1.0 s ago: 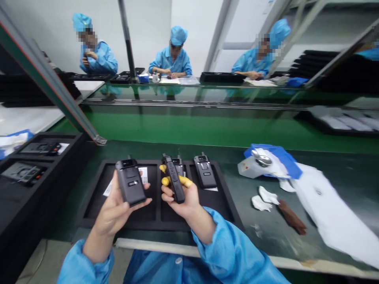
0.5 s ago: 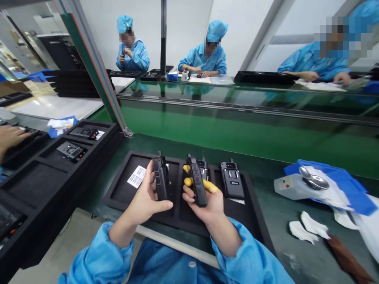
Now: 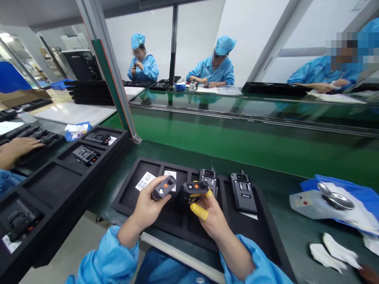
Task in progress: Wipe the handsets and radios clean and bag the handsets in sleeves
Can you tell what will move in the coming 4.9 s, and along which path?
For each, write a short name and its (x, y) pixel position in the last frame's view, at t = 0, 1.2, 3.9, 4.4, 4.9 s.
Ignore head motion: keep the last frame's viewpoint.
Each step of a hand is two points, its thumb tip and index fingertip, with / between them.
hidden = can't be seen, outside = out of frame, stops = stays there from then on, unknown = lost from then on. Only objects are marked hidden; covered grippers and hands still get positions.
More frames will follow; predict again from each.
black handheld radio: (163, 188) (167, 183) (153, 168) stops
black handheld radio: (194, 192) (201, 194) (180, 179) stops
small white wiping cloth: (326, 258) (326, 258) (326, 258) (332, 253) (372, 272)
left hand: (169, 195)/(167, 180) (175, 201)/(160, 165) (177, 234)/(177, 234) unknown
right hand: (191, 204)/(194, 185) (203, 189)/(194, 180) outside/(365, 280) (332, 254)/(334, 258) outside/(371, 266)

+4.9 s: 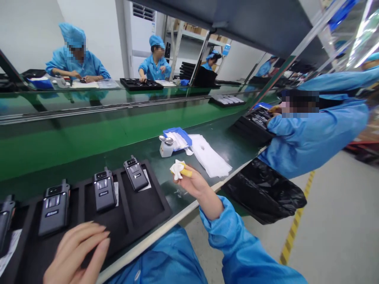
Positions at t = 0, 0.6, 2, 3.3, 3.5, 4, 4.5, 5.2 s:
small white wiping cloth: (178, 170) (139, 206) (132, 218) (132, 213) (131, 216) (138, 205) (143, 208) (146, 197)
left hand: (113, 235)/(115, 231) (137, 210)/(135, 216) (127, 212)/(131, 212) (114, 209)/(111, 215) (115, 205)/(115, 200) (126, 212)/(129, 207) (144, 209)/(144, 207) (137, 184)/(151, 192)
right hand: (177, 169)/(176, 168) (146, 200)/(143, 190) (134, 220)/(133, 222) (141, 202)/(143, 204) (143, 200)/(143, 187) (147, 208)/(142, 197) (141, 195)/(143, 194) (149, 205)/(142, 196)

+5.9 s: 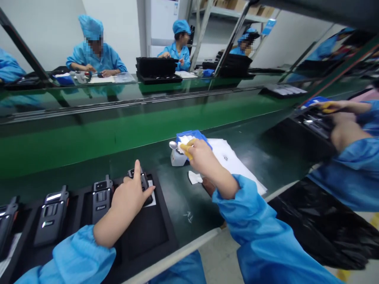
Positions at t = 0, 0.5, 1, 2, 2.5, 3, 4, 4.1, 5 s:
black handheld radio: (102, 200) (102, 200) (102, 200) (102, 200) (102, 200) (102, 200) (102, 200) (102, 200) (100, 233)
black handheld radio: (142, 186) (135, 201) (140, 212) (145, 215) (143, 215) (142, 212) (141, 184) (139, 181) (139, 181)
small white wiping cloth: (185, 144) (162, 173) (130, 203) (137, 202) (136, 202) (134, 201) (166, 173) (168, 171) (98, 220)
left hand: (149, 183)/(135, 161) (136, 214)/(132, 180) (142, 221)/(141, 194) (146, 217)/(145, 200) (145, 216)/(144, 199) (145, 215)/(143, 197) (136, 176)/(122, 158) (124, 184)/(109, 162) (94, 246)/(95, 214)
right hand: (189, 151)/(184, 153) (173, 175)/(159, 170) (146, 204)/(132, 209) (152, 209)/(141, 213) (153, 207)/(141, 212) (149, 206)/(142, 213) (177, 176)/(166, 175) (177, 176)/(166, 173) (118, 218)/(97, 221)

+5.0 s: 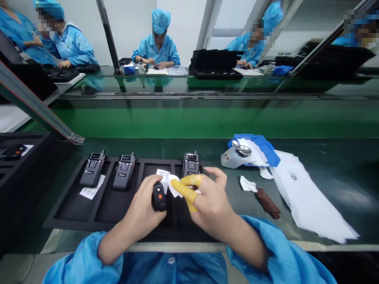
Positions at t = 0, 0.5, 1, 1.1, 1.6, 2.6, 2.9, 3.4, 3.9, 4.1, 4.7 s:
black handheld radio: (159, 196) (161, 198) (159, 199) (159, 198) (160, 201) (159, 196) (160, 196) (159, 198) (160, 196) (161, 188) (158, 168)
small white wiping cloth: (174, 185) (165, 181) (165, 183) (167, 181) (156, 192) (162, 182) (165, 186) (156, 186) (169, 186) (176, 187) (195, 188)
left hand: (156, 204)/(163, 180) (156, 202)/(164, 183) (155, 201)/(161, 181) (156, 201)/(161, 182) (156, 203)/(163, 183) (159, 200)/(160, 180) (158, 203)/(161, 181) (158, 202)/(163, 185) (157, 203)/(163, 181) (160, 193)/(159, 165) (147, 162)/(136, 143)
right hand: (191, 189)/(173, 185) (179, 189)/(166, 191) (178, 186)/(169, 190) (179, 186)/(166, 187) (173, 193)/(158, 200) (174, 196)/(167, 207) (178, 198)/(171, 208) (172, 195)/(161, 196) (181, 195)/(174, 205) (191, 194)/(180, 198) (211, 200)/(196, 199)

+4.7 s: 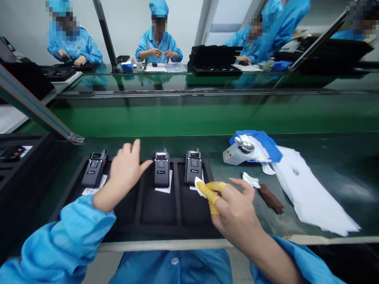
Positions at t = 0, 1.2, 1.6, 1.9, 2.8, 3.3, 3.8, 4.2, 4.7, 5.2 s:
black handheld radio: hidden (122, 195) (121, 194) (122, 193) (121, 196) (120, 195) (119, 197) (122, 195) (124, 190) (128, 169)
small white wiping cloth: (200, 186) (117, 187) (109, 186) (118, 182) (111, 187) (117, 188) (110, 187) (121, 182) (154, 186) (169, 198)
left hand: (150, 161)/(138, 142) (121, 201)/(122, 178) (119, 201)/(121, 179) (121, 197)/(121, 177) (121, 200)/(121, 177) (118, 201)/(120, 177) (119, 200)/(120, 179) (120, 199)/(121, 178) (123, 192)/(121, 170) (135, 158)/(124, 145)
right hand: (216, 197)/(201, 197) (128, 190)/(123, 197) (123, 188)/(118, 193) (127, 193)/(126, 202) (126, 187)/(117, 193) (130, 185)/(120, 193) (122, 190)/(120, 198) (130, 192)/(130, 205) (168, 191)/(163, 202) (190, 211)/(174, 208)

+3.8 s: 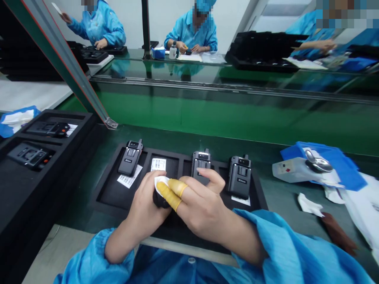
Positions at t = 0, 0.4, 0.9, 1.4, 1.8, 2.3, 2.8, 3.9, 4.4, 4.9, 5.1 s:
black handheld radio: (130, 158) (130, 158) (130, 158) (130, 158) (133, 157) (132, 180) (128, 184) (127, 183) (128, 183) stops
black handheld radio: (160, 194) (164, 192) (165, 187) (164, 164) (163, 157) stops
small white wiping cloth: (161, 185) (171, 180) (208, 193) (228, 212) (218, 215) (174, 174) (123, 176) (118, 173) (134, 166) stops
left hand: (162, 198)/(166, 176) (163, 197)/(167, 175) (165, 190)/(166, 166) (176, 154)/(163, 137) (145, 149)/(136, 141) (136, 183)/(133, 162) (140, 186)/(132, 165) (136, 184)/(129, 166) (137, 184)/(128, 165) (140, 183)/(128, 164) (141, 184)/(128, 165)
right hand: (181, 194)/(171, 199) (187, 197)/(180, 208) (230, 204)/(219, 214) (260, 236)/(236, 226) (241, 235)/(223, 226) (191, 182)/(174, 182) (137, 177)/(126, 179) (133, 171)/(124, 177) (146, 167)/(136, 173) (139, 177)/(137, 187) (141, 178)/(141, 189)

